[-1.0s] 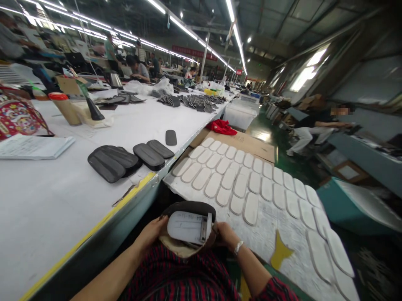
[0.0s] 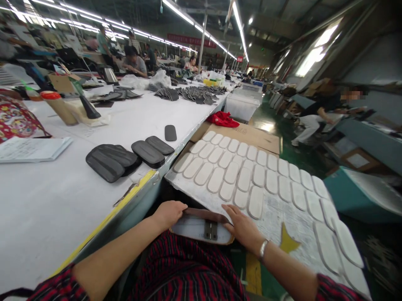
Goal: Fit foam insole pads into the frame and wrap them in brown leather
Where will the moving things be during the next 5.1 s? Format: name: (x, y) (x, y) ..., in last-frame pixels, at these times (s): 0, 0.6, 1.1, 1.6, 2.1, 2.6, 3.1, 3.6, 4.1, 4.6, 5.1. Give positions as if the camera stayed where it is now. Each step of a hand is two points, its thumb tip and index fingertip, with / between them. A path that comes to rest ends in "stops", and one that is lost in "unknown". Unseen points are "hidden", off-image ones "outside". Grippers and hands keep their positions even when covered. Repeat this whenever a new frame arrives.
brown leather cover: (202, 215) (202, 241) (203, 244) (203, 244) (204, 243) (204, 243) (203, 241) (201, 241) (204, 242) stops
left hand: (182, 214)/(188, 209) (181, 220)/(180, 218) (174, 219)/(175, 226) (177, 228)/(177, 228) (171, 219)/(167, 225) (173, 216)/(170, 226) (170, 216)/(166, 225) (170, 216)/(167, 225) (173, 217)/(169, 226) (176, 214)/(169, 225) (175, 207)/(168, 225)
right hand: (227, 224)/(224, 209) (224, 224)/(224, 227) (236, 235)/(233, 240) (225, 239)/(226, 249) (229, 231)/(230, 243) (230, 228)/(232, 242) (233, 228)/(233, 235) (233, 229)/(234, 240) (233, 228)/(234, 241) (232, 227)/(234, 242) (229, 229)/(234, 242)

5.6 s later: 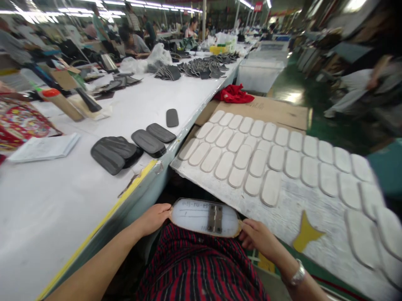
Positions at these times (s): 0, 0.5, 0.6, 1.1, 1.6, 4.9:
translucent oval plastic frame with metal hinge: (205, 217) (201, 215) (202, 214) (203, 211) (204, 216) (194, 208)
brown leather cover: (204, 235) (201, 231) (202, 231) (203, 226) (204, 233) (170, 214)
white oval foam insole pad: (271, 188) (271, 188) (271, 188) (271, 188) (271, 188) (216, 231)
left hand: (172, 212)/(168, 218) (174, 208)/(169, 217) (173, 208)/(168, 217) (175, 207)/(170, 216) (172, 214)/(169, 220) (183, 223)/(176, 207)
right hand: (240, 222)/(239, 234) (237, 222)/(237, 234) (238, 221)/(237, 233) (238, 216)/(238, 226) (239, 213)/(239, 228) (232, 222)/(219, 216)

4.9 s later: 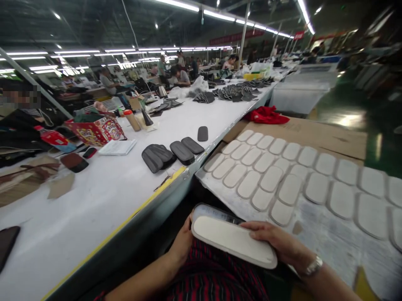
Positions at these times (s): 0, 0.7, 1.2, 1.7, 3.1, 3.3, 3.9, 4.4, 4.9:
brown leather cover: (193, 214) (195, 208) (194, 208) (194, 215) (196, 216) (195, 217) (195, 217) (193, 213) (220, 241)
white oval foam insole pad: (234, 241) (226, 230) (224, 230) (220, 227) (222, 226) (222, 227) (222, 227) (220, 224) (223, 228)
left hand: (204, 224)/(199, 210) (197, 218)/(199, 213) (196, 215)/(197, 217) (226, 264)/(234, 232) (237, 271)/(246, 239) (240, 275)/(246, 241) (242, 280)/(246, 241) (246, 283)/(243, 237) (191, 205)/(191, 209)
right hand: (252, 236)/(238, 228) (243, 225)/(232, 217) (240, 224)/(236, 220) (242, 225)/(235, 218) (267, 233)/(267, 246) (264, 235)/(263, 245) (260, 242)/(258, 245) (253, 234)/(259, 245) (252, 235)/(258, 246)

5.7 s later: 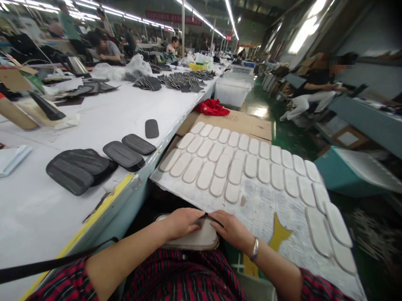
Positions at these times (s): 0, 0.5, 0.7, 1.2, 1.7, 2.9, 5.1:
brown leather cover: (192, 248) (186, 250) (184, 249) (184, 250) (186, 219) (187, 219) (184, 217)
left hand: (199, 227)/(206, 213) (171, 223)/(181, 209) (169, 226)/(180, 215) (158, 228)/(170, 216) (194, 266)/(196, 249) (162, 255)/(165, 247) (202, 250)/(203, 213)
right hand: (212, 224)/(206, 216) (194, 207)/(189, 215) (183, 213)/(176, 218) (167, 214)/(163, 217) (211, 258)/(210, 258) (176, 252)/(179, 253) (274, 226)/(277, 228)

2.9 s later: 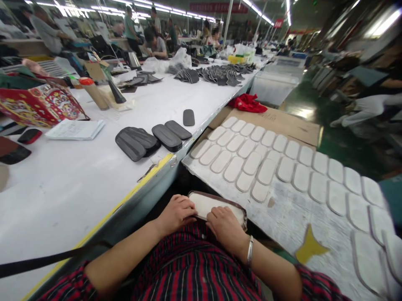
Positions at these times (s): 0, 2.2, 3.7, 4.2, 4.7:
brown leather cover: (220, 199) (214, 198) (209, 223) (211, 218) (212, 213)
white oval foam insole pad: (217, 209) (211, 208) (210, 221) (212, 216) (212, 212)
yellow forked scraper tool: (310, 245) (322, 243) hidden hidden (241, 206)
left hand: (197, 221)/(198, 216) (230, 229)/(233, 199) (230, 246)/(238, 213) (233, 237)/(239, 207) (229, 240)/(239, 204)
right hand: (209, 223)/(210, 224) (308, 234)/(311, 238) unknown

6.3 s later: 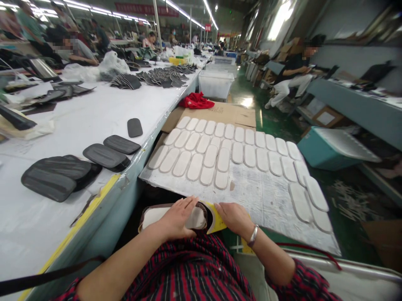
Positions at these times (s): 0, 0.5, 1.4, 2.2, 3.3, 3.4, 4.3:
brown leather cover: (175, 222) (173, 221) (177, 235) (179, 237) (173, 237) (172, 238) (180, 244)
white oval foam insole pad: (174, 218) (172, 218) (175, 220) (178, 225) (173, 223) (172, 224) (179, 230)
yellow forked scraper tool: (216, 217) (210, 220) (201, 203) (157, 206) (163, 263) (153, 265) (144, 272)
left hand: (194, 235)/(198, 199) (203, 244)/(200, 197) (127, 209)/(122, 196) (136, 215)/(149, 214) (119, 223)/(145, 210) (117, 224)/(143, 211) (152, 211)/(155, 216)
right hand: (214, 206)/(218, 215) (210, 208)/(213, 218) (197, 193)/(203, 199) (139, 205)/(153, 202) (155, 257)/(159, 253) (145, 255)/(148, 255) (141, 255)/(145, 259)

